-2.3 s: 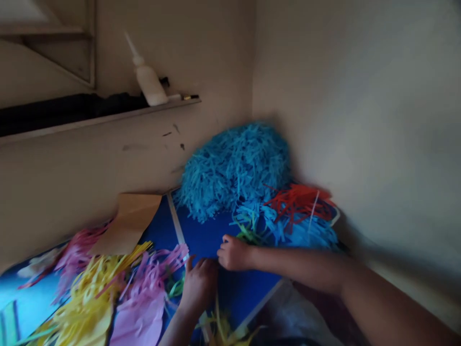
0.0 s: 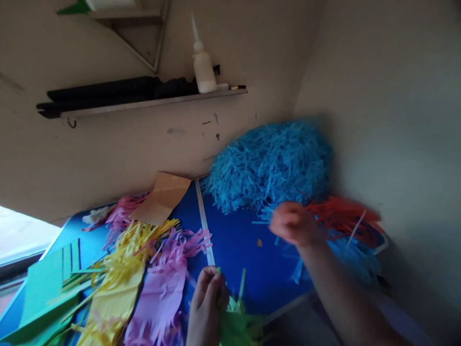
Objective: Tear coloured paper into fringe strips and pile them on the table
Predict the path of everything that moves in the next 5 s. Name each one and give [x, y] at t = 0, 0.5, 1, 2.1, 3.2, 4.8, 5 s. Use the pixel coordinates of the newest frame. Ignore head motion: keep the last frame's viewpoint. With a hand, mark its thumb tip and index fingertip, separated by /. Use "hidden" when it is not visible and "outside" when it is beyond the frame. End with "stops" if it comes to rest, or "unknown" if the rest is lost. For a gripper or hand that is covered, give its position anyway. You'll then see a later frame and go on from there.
green fringed paper tassel: [239, 325] [235, 320] [240, 330] [247, 340] [250, 340] hidden hidden
left hand: [218, 271]/[216, 279] [219, 279]/[218, 285] [233, 274]/[233, 279] [245, 278]/[247, 287] [253, 284]/[252, 284] unknown
right hand: [251, 211]/[250, 206] [230, 216]/[230, 215] [244, 269]/[243, 264] [252, 272]/[253, 272] [258, 275]/[258, 279] [370, 202]/[368, 213] [359, 210]/[353, 217]

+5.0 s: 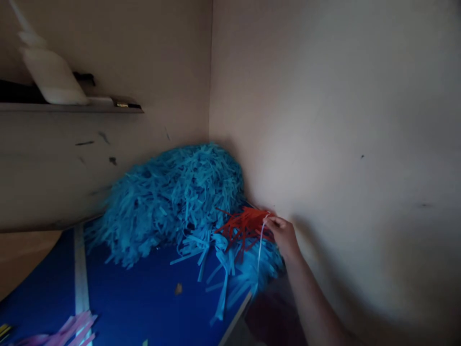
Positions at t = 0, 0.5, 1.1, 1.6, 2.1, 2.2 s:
thin white ribbon: [261, 235] [193, 318] outside outside outside outside
right hand: [259, 221]/[258, 227] [201, 287]/[201, 293] outside outside outside outside

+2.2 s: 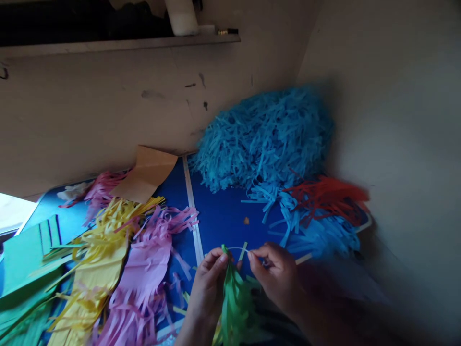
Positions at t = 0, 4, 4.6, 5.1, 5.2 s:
green fringed paper tassel: [235, 301] [225, 306] stops
red fringed paper: [328, 197] [232, 244] [228, 239] [214, 251] [216, 250]
thin white ribbon: [238, 248] [282, 294] stops
left hand: [229, 254]/[224, 255] [212, 263]/[227, 251] [248, 271]/[245, 257] [196, 291]/[194, 274] [205, 297]/[205, 280]
right hand: [252, 253]/[253, 263] [269, 209]/[266, 211] [249, 239]/[236, 235] [235, 255]/[225, 253] [232, 256]/[223, 254]

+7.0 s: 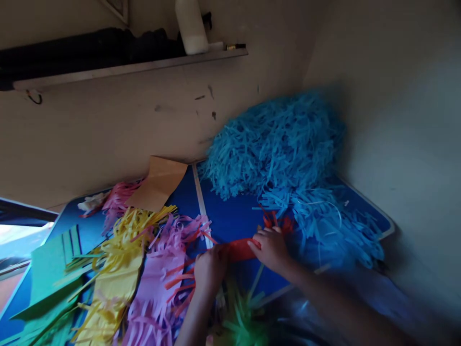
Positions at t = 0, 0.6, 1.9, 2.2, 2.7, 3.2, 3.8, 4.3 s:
red fringed paper: [239, 250] [238, 250] [232, 261] [240, 244] [238, 244] [237, 244] stops
left hand: [224, 248]/[225, 249] [224, 246]/[219, 248] [228, 266]/[227, 259] [223, 261]/[230, 251] [225, 256]/[230, 254] [223, 247]/[223, 253] [219, 248]/[221, 244] [230, 252]/[230, 251]
right hand: [250, 240]/[256, 246] [251, 240]/[255, 245] [240, 258]/[237, 255] [255, 247]/[251, 247] [251, 242]/[250, 244] [248, 236]/[255, 240] [251, 230]/[253, 231] [242, 241]/[244, 243]

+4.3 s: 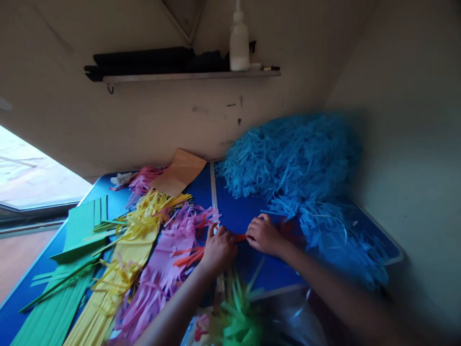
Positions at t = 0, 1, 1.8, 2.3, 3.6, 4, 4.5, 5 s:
left hand: [235, 243]/[235, 243] [230, 241]/[231, 245] [230, 241]/[229, 244] [230, 237]/[226, 243] [232, 243]/[235, 245] [232, 239]/[230, 242] [236, 243]/[241, 244] [237, 240]/[243, 242]
right hand: [248, 236]/[249, 238] [259, 238]/[261, 240] [256, 238]/[259, 240] [256, 237]/[259, 239] [256, 237]/[257, 239] [257, 235]/[260, 238] [252, 238]/[250, 239] [245, 238]/[243, 241]

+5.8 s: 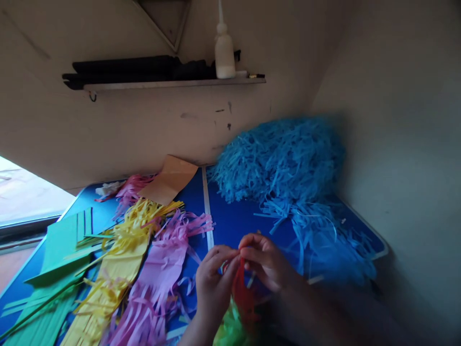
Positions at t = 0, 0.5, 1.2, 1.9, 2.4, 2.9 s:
red fringed paper: [243, 288] [243, 284] [199, 281] [229, 286] [232, 303] [231, 309]
left hand: [238, 257]/[243, 256] [237, 261]/[239, 260] [189, 247]/[189, 255] [234, 249]/[233, 256] [237, 257]/[240, 259] [242, 262]/[242, 256]
right hand: [241, 251]/[242, 248] [246, 245]/[248, 245] [258, 200]/[256, 201] [240, 248]/[241, 247] [245, 254]/[244, 247] [245, 254]/[245, 258]

